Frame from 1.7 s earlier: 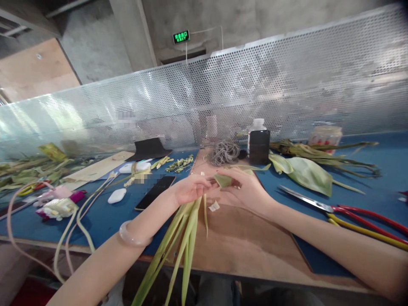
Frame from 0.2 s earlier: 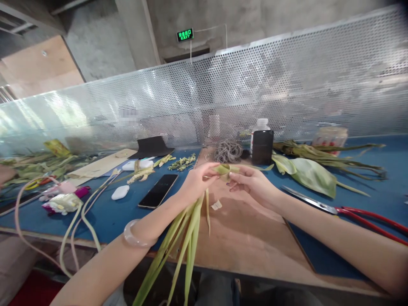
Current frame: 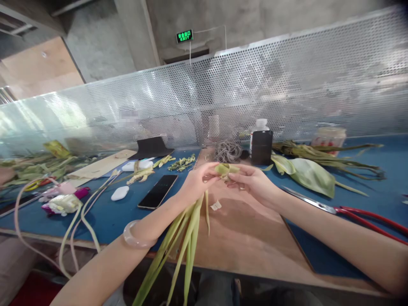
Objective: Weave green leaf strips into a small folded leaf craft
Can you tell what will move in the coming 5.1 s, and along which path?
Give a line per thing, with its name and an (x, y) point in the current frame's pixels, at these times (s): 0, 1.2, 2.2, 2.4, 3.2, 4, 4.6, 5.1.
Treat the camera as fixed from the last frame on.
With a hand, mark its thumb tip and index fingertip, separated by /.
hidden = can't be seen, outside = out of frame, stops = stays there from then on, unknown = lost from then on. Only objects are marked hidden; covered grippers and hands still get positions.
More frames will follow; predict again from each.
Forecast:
wide green leaf piece: (223, 171) (225, 172) (301, 143) (291, 146) (290, 153) (298, 134) (304, 146) (298, 151)
left hand: (219, 179)/(219, 163) (224, 186)/(228, 166) (216, 177)/(219, 153) (216, 176)/(219, 154) (214, 175)/(216, 155) (215, 176)/(219, 161) (216, 175)/(220, 164) (216, 176)/(221, 165)
right hand: (230, 176)/(225, 167) (227, 180)/(223, 163) (308, 136)/(318, 124) (301, 140)/(306, 131) (297, 139)/(298, 142) (325, 130)/(325, 127) (324, 147)/(328, 143) (310, 147)/(309, 150)

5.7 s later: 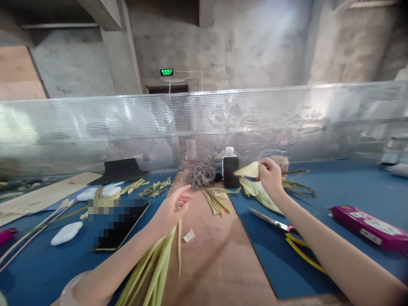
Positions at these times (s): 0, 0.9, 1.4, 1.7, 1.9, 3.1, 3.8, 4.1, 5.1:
wide green leaf piece: (249, 171) (213, 200) (213, 198) (213, 199) (213, 200) (199, 212) (201, 215) (202, 216) (197, 195)
left hand: (189, 202)/(191, 187) (192, 213)/(201, 210) (196, 213)/(196, 206) (197, 218)/(196, 206) (197, 219)/(197, 205) (195, 221)/(198, 207) (196, 218)/(201, 208) (197, 216)/(202, 208) (186, 196)/(183, 191)
right hand: (261, 169)/(258, 169) (232, 189)/(229, 191) (233, 189)/(229, 191) (233, 188)/(230, 191) (233, 188)/(229, 191) (205, 210)/(205, 208) (200, 219)/(202, 216) (201, 220)/(207, 221) (208, 204)/(209, 205)

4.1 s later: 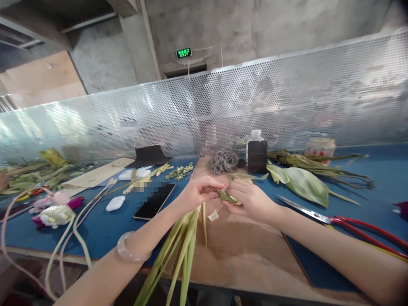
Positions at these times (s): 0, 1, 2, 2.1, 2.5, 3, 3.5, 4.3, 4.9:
wide green leaf piece: (226, 196) (219, 177) (219, 185) (219, 187) (220, 192) (217, 192) (216, 187) (218, 181) (221, 181)
left hand: (221, 196)/(226, 189) (209, 177)/(206, 173) (205, 176)/(200, 174) (205, 178)/(202, 175) (202, 180)/(207, 179) (204, 183)/(210, 183) (205, 182)/(209, 181) (205, 178)/(202, 175) (204, 182)/(200, 181)
right hand: (225, 201)/(230, 202) (231, 186)/(232, 187) (223, 197)/(224, 194) (222, 199)/(224, 197) (226, 197)/(218, 178) (224, 202)/(217, 196) (223, 187)/(225, 196) (233, 173)/(230, 185) (229, 183)/(227, 180)

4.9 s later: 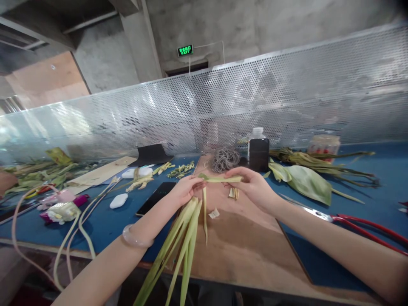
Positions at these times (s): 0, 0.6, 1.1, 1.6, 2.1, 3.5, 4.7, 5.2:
wide green leaf piece: (221, 179) (214, 183) (213, 189) (210, 186) (215, 191) (220, 190) (303, 149) hidden
left hand: (205, 180)/(201, 179) (202, 184)/(203, 181) (205, 187)/(207, 185) (205, 179)/(205, 178) (213, 180)/(208, 177) (216, 187)/(221, 181) (210, 179)/(210, 169) (204, 191)/(201, 195)
right hand: (230, 181)/(227, 178) (235, 190)/(222, 185) (231, 200)/(222, 195) (224, 205)/(217, 206) (221, 202)/(228, 209) (219, 194)/(221, 199) (327, 144)/(326, 145) unknown

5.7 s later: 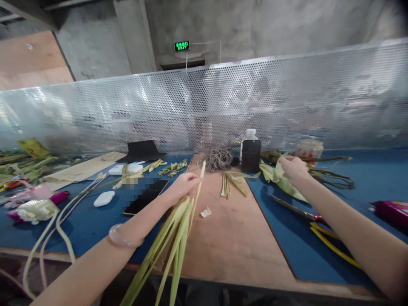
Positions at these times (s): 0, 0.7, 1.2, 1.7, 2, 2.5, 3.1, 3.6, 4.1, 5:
long pale leaf strip: (198, 196) (213, 192) (214, 192) (219, 182) (222, 179) (237, 172) (220, 172) (179, 172) (195, 190) (202, 208)
short folded leaf strips: (225, 185) (225, 185) (225, 185) (225, 185) (225, 185) (225, 185) (225, 185) (225, 185) (226, 180) (215, 185)
left hand: (202, 181)/(200, 185) (217, 191)/(219, 191) (216, 191)/(213, 192) (215, 191)/(210, 190) (213, 190)/(206, 188) (214, 191)/(208, 189) (212, 184)/(210, 164) (170, 161)/(174, 159) (194, 170)/(200, 168) (206, 181)/(209, 179)

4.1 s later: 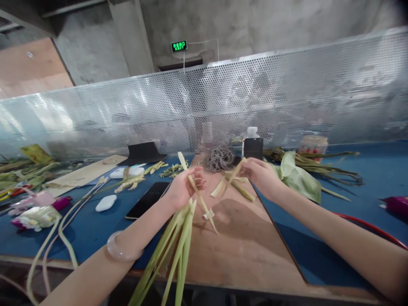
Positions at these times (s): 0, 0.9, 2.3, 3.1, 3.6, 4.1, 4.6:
long pale leaf strip: (197, 192) (204, 211) (193, 207) (193, 210) stops
short folded leaf strips: (228, 180) (216, 186) (216, 189) stops
short thin leaf strip: (244, 191) (236, 182) hidden hidden hidden (238, 178) (235, 180)
left hand: (195, 171)/(201, 168) (207, 182)/(211, 180) (207, 175)/(197, 181) (208, 179)/(203, 182) (202, 181)/(205, 179) (205, 185)/(209, 184) (208, 187)/(211, 187)
right hand: (242, 164)/(242, 169) (241, 187)/(240, 187) (219, 186)/(221, 197) (221, 189)/(219, 196) (224, 183)/(222, 190) (247, 179)/(247, 181) (243, 181)/(238, 181)

